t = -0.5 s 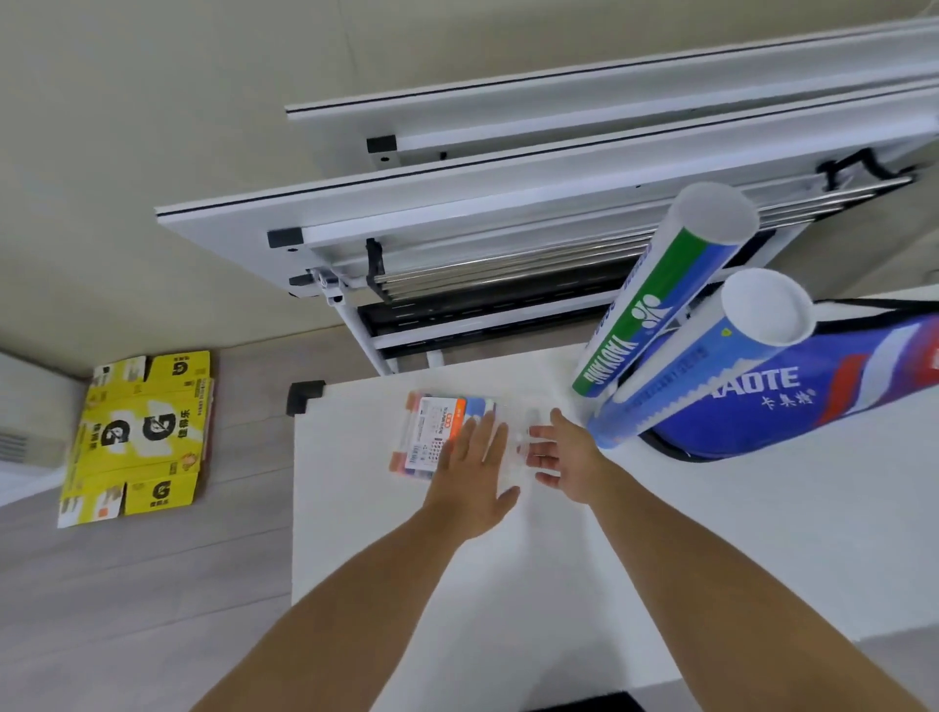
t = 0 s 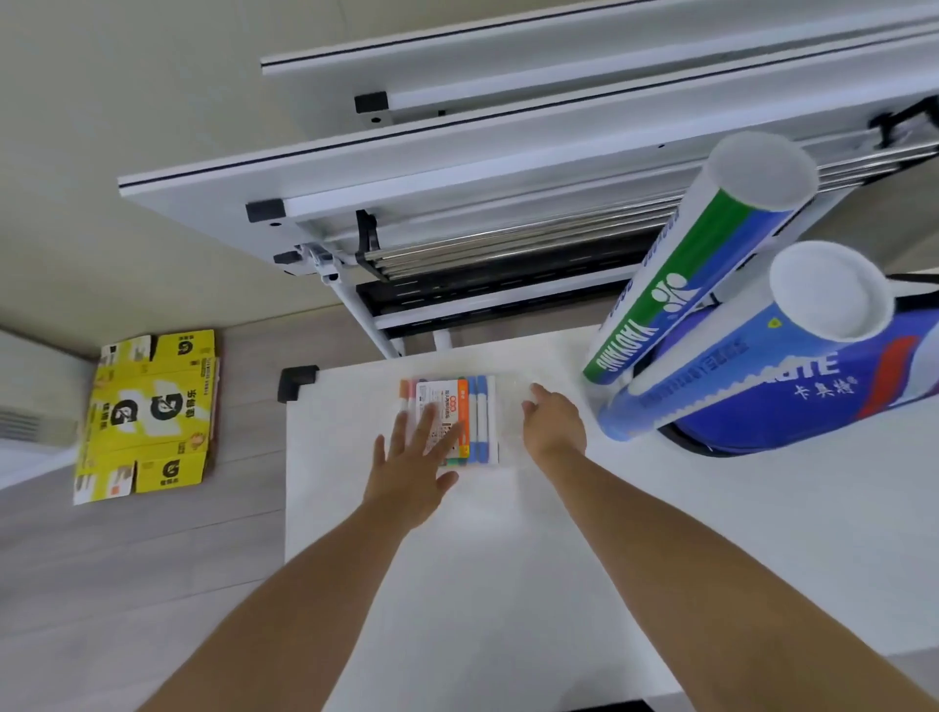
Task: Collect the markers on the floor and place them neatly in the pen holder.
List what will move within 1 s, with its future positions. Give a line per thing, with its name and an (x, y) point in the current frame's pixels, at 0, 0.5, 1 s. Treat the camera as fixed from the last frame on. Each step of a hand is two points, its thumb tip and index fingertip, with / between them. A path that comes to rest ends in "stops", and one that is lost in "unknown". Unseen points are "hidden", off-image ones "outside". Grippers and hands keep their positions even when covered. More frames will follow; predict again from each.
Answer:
clear plastic case of colored markers: (455, 421) (443, 423) (415, 427)
left hand: (453, 469)/(455, 418) (440, 468)/(441, 422) (407, 475)/(406, 429)
right hand: (532, 400)/(537, 384) (533, 418)/(529, 436) (498, 449)/(489, 466)

